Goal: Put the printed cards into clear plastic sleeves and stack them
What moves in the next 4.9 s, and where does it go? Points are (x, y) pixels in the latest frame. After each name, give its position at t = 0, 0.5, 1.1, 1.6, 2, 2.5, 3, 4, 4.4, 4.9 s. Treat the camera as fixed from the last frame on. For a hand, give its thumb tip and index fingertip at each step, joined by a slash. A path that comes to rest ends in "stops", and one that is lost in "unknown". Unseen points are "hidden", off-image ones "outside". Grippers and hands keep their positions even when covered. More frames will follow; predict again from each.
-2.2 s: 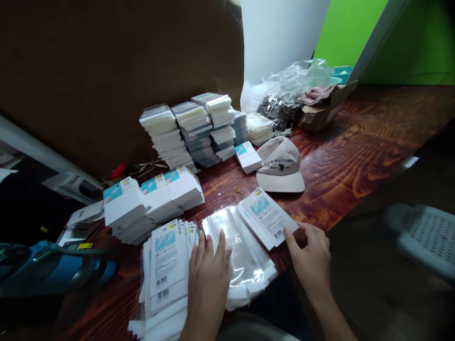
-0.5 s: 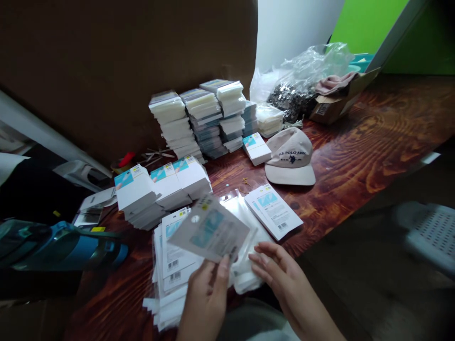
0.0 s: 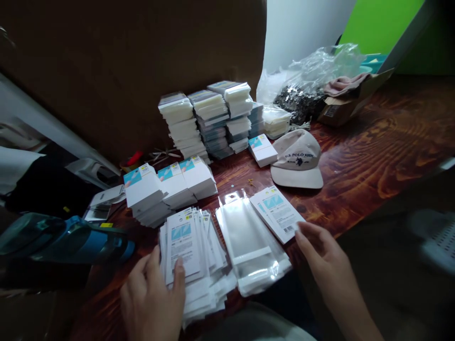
printed card: (278, 212) (282, 208) (286, 284) (274, 261) (284, 271) (276, 260) (269, 261) (238, 243) (179, 240) (183, 235)
clear plastic sleeve: (245, 239) (243, 237) (238, 237) (221, 243) (231, 243) (233, 250) (230, 248) (239, 246) (180, 245) (184, 240)
left hand: (171, 260)/(151, 250) (241, 235)/(236, 220) (234, 230)/(222, 211) (228, 253)/(196, 230) (227, 262)/(214, 234) (238, 291)/(239, 239) (213, 234)/(223, 231) (246, 258)/(256, 267) (175, 252)/(169, 243) (209, 245)/(205, 229)
right hand: (294, 235)/(290, 229) (294, 223)/(302, 216) (302, 253)/(297, 260) (294, 245)/(289, 249) (297, 243)/(294, 247) (300, 241)/(298, 240) (304, 245)/(301, 244) (271, 261)/(269, 265) (271, 248)/(268, 241) (285, 224)/(297, 215)

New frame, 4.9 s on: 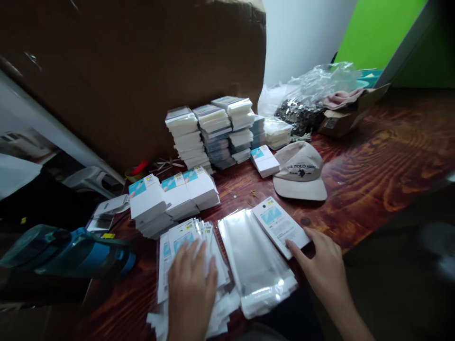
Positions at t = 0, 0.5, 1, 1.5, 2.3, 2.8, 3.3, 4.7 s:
printed card: (280, 225) (301, 252) (293, 286) (280, 266) (272, 266) (255, 251) (197, 246) (188, 255)
printed card: hidden hidden (282, 225) (282, 225) (282, 225) (282, 225) (282, 225) (283, 296)
clear plastic sleeve: (252, 259) (246, 252) (241, 243) (231, 227) (262, 255) (257, 254) (199, 250) (188, 259)
clear plastic sleeve: hidden hidden hidden hidden hidden hidden (251, 258) (237, 247)
left hand: (212, 259)/(208, 242) (241, 258)/(241, 241) (242, 242)/(207, 230) (236, 241)/(235, 235) (241, 248)/(241, 249) (258, 259)/(264, 262) (195, 257)/(187, 253) (231, 235)/(210, 225)
right hand: (291, 239)/(302, 229) (333, 250)/(326, 248) (310, 259)/(303, 264) (304, 253)/(297, 255) (303, 277)/(292, 281) unknown

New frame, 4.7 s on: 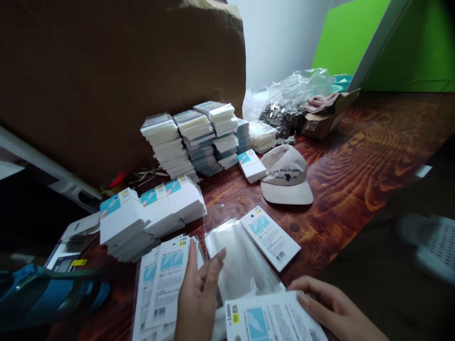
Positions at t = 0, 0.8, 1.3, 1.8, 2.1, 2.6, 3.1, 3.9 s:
printed card: (274, 322) (254, 286) (241, 280) (225, 263) (169, 274) (172, 281) stops
printed card: (269, 237) (269, 237) (269, 237) (269, 237) (269, 237) (276, 234) (286, 270) (268, 301)
clear plastic sleeve: (222, 270) (232, 264) (239, 278) (226, 268) (169, 280) (172, 286) stops
clear plastic sleeve: hidden hidden hidden hidden (243, 277) (237, 276) (222, 276) (211, 258)
left hand: (214, 257)/(193, 244) (224, 281)/(221, 270) (205, 260)/(207, 255) (217, 283)/(220, 277) (154, 281)/(145, 270) (235, 277)/(228, 254) (214, 260)/(198, 241) (219, 268)/(211, 252)
right hand: (295, 290)/(288, 296) (289, 288)/(285, 281) (274, 303)/(272, 315) unknown

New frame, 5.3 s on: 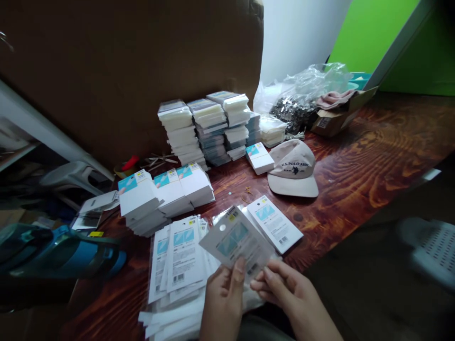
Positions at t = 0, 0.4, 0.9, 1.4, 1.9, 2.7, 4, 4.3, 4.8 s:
printed card: (237, 244) (184, 247) (188, 247) (188, 247) (188, 247) (188, 247) hidden hidden hidden
printed card: (274, 223) (274, 223) (274, 223) (287, 217) (288, 312) (258, 271) (196, 241) (180, 246) (178, 247)
clear plastic sleeve: (239, 247) (185, 252) (188, 252) (188, 252) (188, 252) (188, 252) hidden hidden hidden
clear plastic sleeve: hidden (247, 255) (243, 255) (238, 248) (230, 251) (242, 250) (197, 246) (181, 251) (178, 251)
left hand: (245, 259)/(249, 261) (175, 252)/(161, 245) (237, 253)/(232, 234) (237, 251)/(237, 233) (234, 244)/(228, 228) (214, 243)/(196, 233) (186, 258)/(177, 245) (190, 253)/(173, 237) (235, 253)/(234, 236)
right hand: (264, 268)/(256, 272) (285, 240)/(301, 228) (282, 236)/(297, 226) (309, 230)/(311, 229) (311, 282)/(304, 287) (291, 286)/(288, 299) (280, 258)/(279, 250) (285, 241)/(300, 230) (282, 234)/(296, 224)

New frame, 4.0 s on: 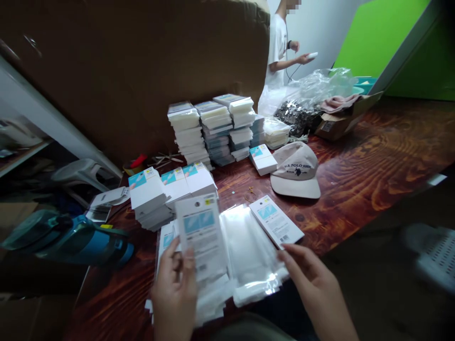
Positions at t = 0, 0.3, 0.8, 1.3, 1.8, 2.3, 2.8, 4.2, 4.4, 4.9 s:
printed card: (202, 235) (186, 239) (184, 240) (184, 240) (184, 240) (184, 240) (184, 240) hidden hidden hidden
printed card: (276, 221) (276, 221) (276, 221) (281, 215) (285, 297) (269, 254) (259, 255) (187, 241) (190, 244) (191, 242)
clear plastic sleeve: (203, 240) (187, 244) (184, 244) (184, 244) (184, 244) (184, 244) (184, 244) hidden hidden hidden
clear plastic sleeve: (249, 251) (249, 251) (246, 247) (238, 234) (233, 242) (237, 236) (255, 251) (189, 245) stops
left hand: (194, 248)/(184, 237) (196, 246)/(180, 230) (238, 248)/(238, 233) (235, 237)/(211, 215) (233, 233)/(210, 221) (235, 243)/(239, 237) (226, 240)/(231, 234) (188, 243)/(179, 238) (182, 246)/(171, 240) (241, 249)/(237, 231)
right hand: (282, 253)/(281, 247) (286, 239)/(302, 230) (285, 233)/(298, 223) (300, 227)/(304, 225) (308, 255)/(303, 262) (298, 249)/(293, 251) (294, 261)/(287, 263) (289, 234)/(301, 226) (286, 230)/(299, 222) (298, 227)/(300, 222)

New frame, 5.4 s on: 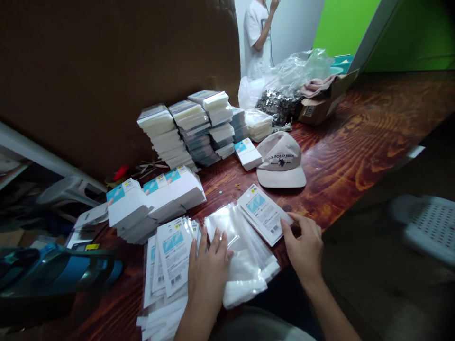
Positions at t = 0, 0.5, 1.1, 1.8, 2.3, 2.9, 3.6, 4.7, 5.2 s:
printed card: (264, 212) (274, 282) (269, 298) (269, 281) (245, 250) (239, 257) (196, 251) (181, 254) (181, 254)
printed card: hidden (264, 216) (264, 216) (264, 216) (264, 216) (264, 216) (264, 216) (268, 212) (282, 255)
clear plastic sleeve: (229, 248) (218, 247) (204, 243) (208, 245) (221, 233) (233, 252) (198, 254) (181, 258) (181, 258)
clear plastic sleeve: hidden hidden hidden hidden hidden hidden (236, 245) (234, 248) (218, 226)
left hand: (227, 250)/(228, 236) (217, 240)/(201, 220) (201, 246)/(205, 238) (203, 246)/(209, 243) (218, 251)/(219, 247) (202, 250)/(208, 251) (199, 261)/(199, 256) (230, 249)/(231, 232) (213, 235)/(209, 224)
right hand: (284, 221)/(287, 216) (299, 251)/(295, 252) (285, 261)/(284, 264) (285, 252)/(285, 256) (278, 252)/(277, 248) (270, 266)/(268, 272) (237, 264)/(233, 254) (284, 218)/(288, 215) (298, 235)/(293, 232)

